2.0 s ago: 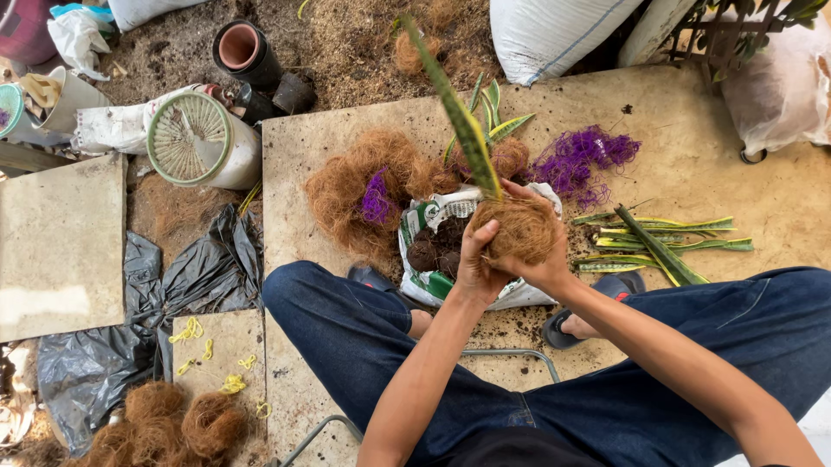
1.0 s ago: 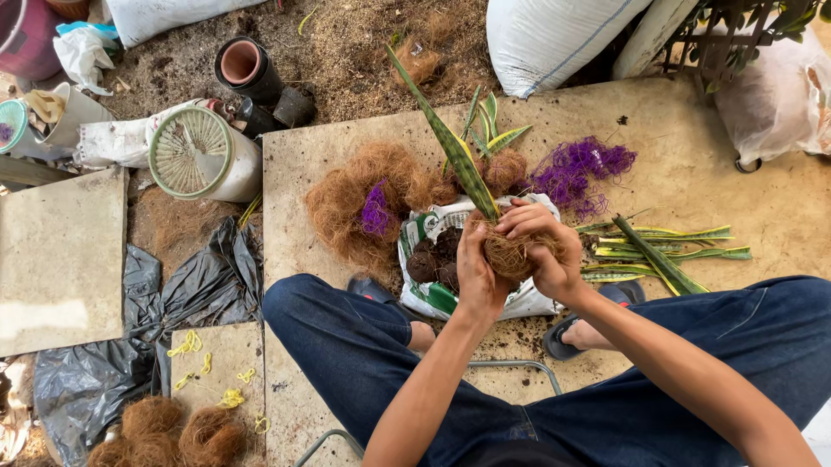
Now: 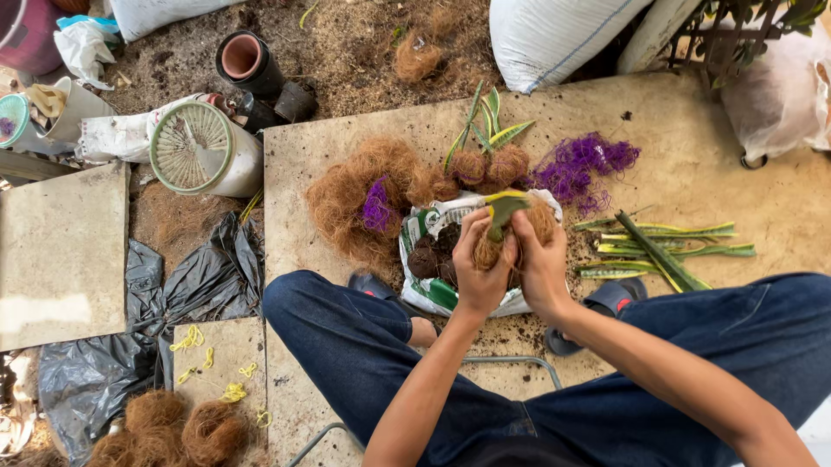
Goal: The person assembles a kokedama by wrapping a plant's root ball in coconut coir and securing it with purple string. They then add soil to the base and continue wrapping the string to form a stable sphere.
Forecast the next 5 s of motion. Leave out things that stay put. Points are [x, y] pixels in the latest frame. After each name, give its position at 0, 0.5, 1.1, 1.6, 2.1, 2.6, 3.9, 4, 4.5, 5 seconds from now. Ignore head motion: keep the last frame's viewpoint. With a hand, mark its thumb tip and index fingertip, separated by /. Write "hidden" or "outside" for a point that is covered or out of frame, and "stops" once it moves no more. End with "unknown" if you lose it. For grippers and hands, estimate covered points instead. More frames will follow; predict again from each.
snake plant with coir-wrapped root ball: [509, 237] [510, 225] [500, 245] [496, 239] [493, 234] [498, 248] [488, 219] [484, 218] stops
left hand: [512, 235]/[502, 216] [483, 218]/[491, 196] [485, 222]/[492, 208] [471, 219]/[494, 211] [455, 227]/[474, 218] [468, 231]/[478, 230] [464, 221]/[481, 215] [460, 223]/[481, 219] [457, 224]/[470, 217] [484, 257]/[484, 259]
right hand: [521, 213]/[507, 204] [515, 206]/[500, 199] [491, 271]/[499, 222] [506, 236]/[506, 213] [538, 218]/[501, 197] [505, 225]/[480, 212] [472, 248]/[484, 208] [473, 247]/[478, 210] [486, 242]/[481, 210] [544, 262]/[546, 250]

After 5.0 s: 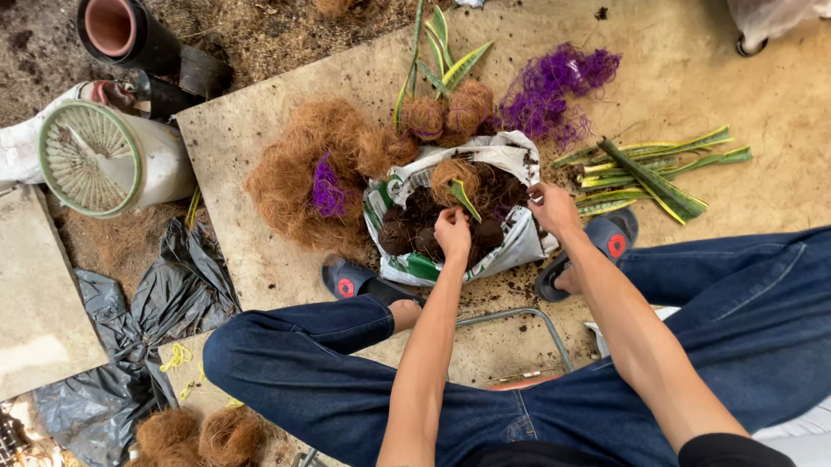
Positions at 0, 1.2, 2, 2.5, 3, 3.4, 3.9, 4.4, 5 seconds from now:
small bundle of purple string: [327, 187] [327, 187] [371, 195] [390, 181] [379, 171] [392, 197] [442, 219] [455, 207] [473, 237]
left hand: [459, 203]/[459, 203] [375, 187]/[339, 190] [391, 192]/[375, 194] [397, 165]/[395, 166] [374, 154]/[379, 151] [405, 166]/[406, 155] [456, 192]/[446, 161] [449, 188]/[433, 153] [459, 190]/[490, 199]
right hand: [523, 197]/[523, 183] [428, 225]/[431, 217] [405, 206]/[406, 199] [402, 182]/[395, 166] [407, 158]/[406, 141] [426, 179]/[421, 166] [475, 191]/[472, 183] [512, 160]/[513, 149] [538, 132]/[540, 113]

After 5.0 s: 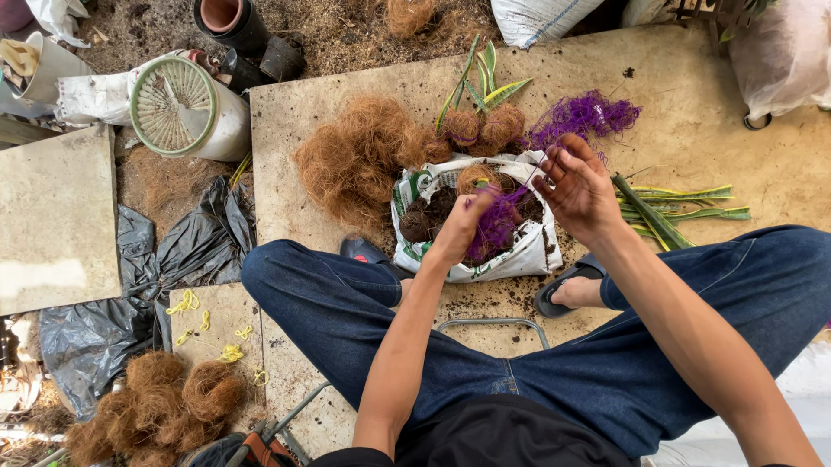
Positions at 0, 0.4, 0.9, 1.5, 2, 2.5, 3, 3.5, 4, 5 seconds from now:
small bundle of purple string: [495, 221] [464, 199] [452, 199] [429, 195] [477, 210] [476, 211] [450, 211] [455, 221] [473, 194] [444, 204]
left hand: [485, 196]/[511, 212] [456, 178]/[466, 181] [442, 170]/[455, 147] [415, 171]/[428, 150] [461, 178]/[488, 172] [473, 188]/[478, 176] [457, 190]/[460, 193] [470, 197]/[483, 161] [467, 196]/[474, 188] [428, 181]/[446, 184]
right hand: [564, 156]/[568, 141] [575, 176]/[554, 126] [554, 193]/[550, 125] [540, 167]/[540, 153] [505, 209]/[504, 190] [518, 197]/[516, 195] [586, 145]/[578, 168] [503, 210]/[497, 207] [580, 152]/[575, 154] [616, 161]/[596, 108]

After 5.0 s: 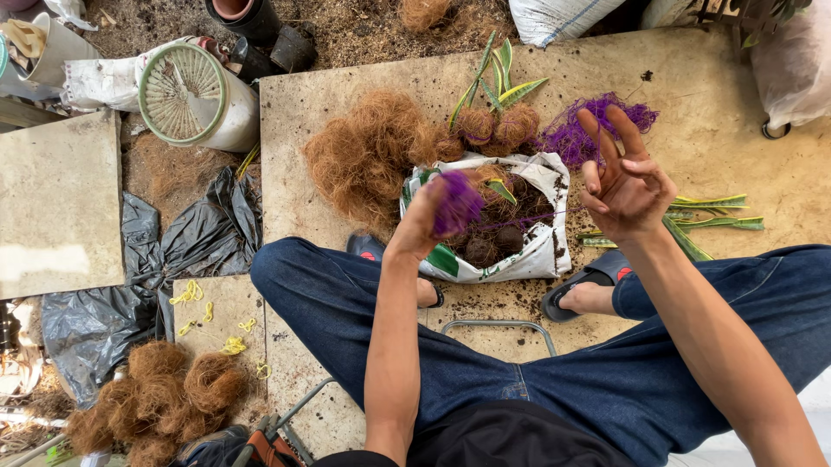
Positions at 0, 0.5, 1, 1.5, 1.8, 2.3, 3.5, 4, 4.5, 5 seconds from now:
small bundle of purple string: [454, 202] [382, 185] [439, 191] [482, 220] [474, 216] [427, 181] [419, 179] [444, 193] [453, 199] [415, 191]
left hand: [439, 178]/[456, 182] [378, 177]/[400, 158] [438, 175]/[473, 146] [480, 197]/[518, 230] [473, 190]/[505, 211] [424, 164]/[435, 180] [412, 165]/[429, 180] [428, 177]/[461, 181] [475, 202]/[473, 192] [418, 171]/[433, 185]
right hand: [632, 165]/[615, 111] [604, 166]/[616, 117] [543, 179]/[566, 136] [511, 228]/[505, 185] [517, 211]/[511, 204] [615, 135]/[613, 137] [585, 148]/[581, 148] [508, 217]/[498, 219] [610, 149]/[600, 155] [592, 158]/[616, 125]

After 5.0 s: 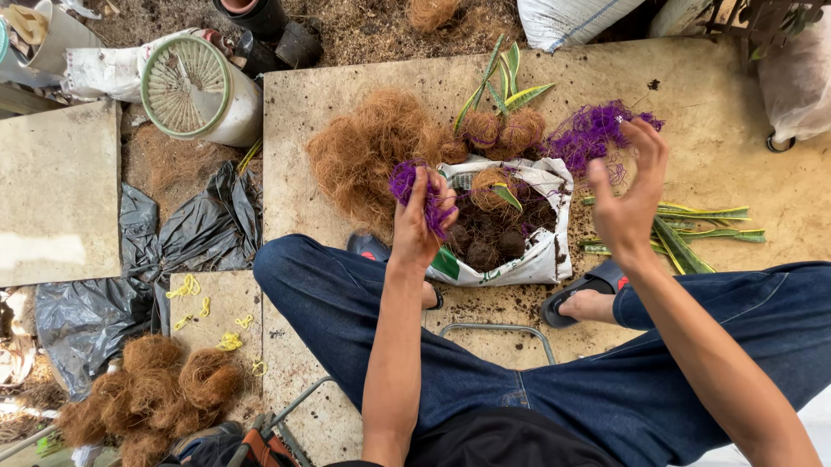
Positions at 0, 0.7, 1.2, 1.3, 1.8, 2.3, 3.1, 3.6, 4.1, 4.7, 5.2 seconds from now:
small bundle of purple string: [418, 192] [474, 205] [470, 202] [477, 212] [451, 206] [424, 200] [424, 199] [423, 206] stops
left hand: [422, 172]/[436, 186] [489, 196]/[495, 196] [489, 193]/[490, 189] [481, 191]/[493, 189] [467, 214]/[441, 180] [529, 218]/[527, 199] [495, 197]/[493, 207] [501, 233]/[467, 195] [507, 226]/[483, 184] [514, 212]/[487, 183] [495, 203]/[477, 183]
right hand: [597, 165]/[623, 133] [559, 185]/[559, 182] [560, 189]/[560, 187] [549, 199]/[547, 199] [552, 200]/[552, 197] [534, 209]/[534, 204] [541, 203]/[541, 202] [562, 194]/[554, 198] [554, 208]/[547, 211] [550, 212]/[544, 215] [527, 209]/[533, 205]

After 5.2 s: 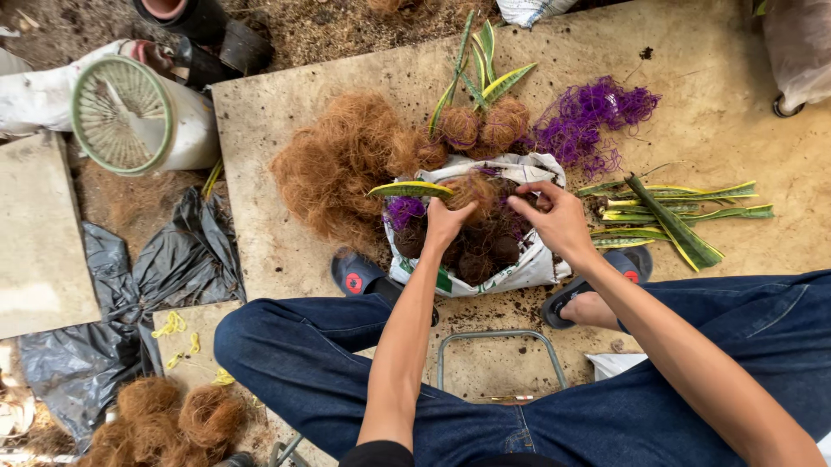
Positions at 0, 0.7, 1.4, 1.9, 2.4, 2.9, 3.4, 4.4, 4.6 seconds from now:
snake plant with coir-wrapped root ball: [470, 200] [468, 202] [448, 197] [453, 199] [488, 227] [489, 228] [490, 231] [457, 219] [475, 231]
left hand: [481, 195]/[459, 174] [470, 207]/[450, 177] [450, 198]/[425, 161] [447, 198]/[414, 154] [471, 220]/[463, 172] [491, 207]/[457, 169] [490, 209]/[482, 186] [431, 191]/[452, 175] [459, 197]/[473, 183]
right hand: [515, 203]/[522, 196] [519, 176]/[521, 179] [582, 139]/[583, 146] [558, 154]/[549, 163] [500, 233]/[510, 173] [516, 199]/[502, 186] [517, 198]/[503, 188] [503, 264]/[511, 180] [507, 211]/[506, 169]

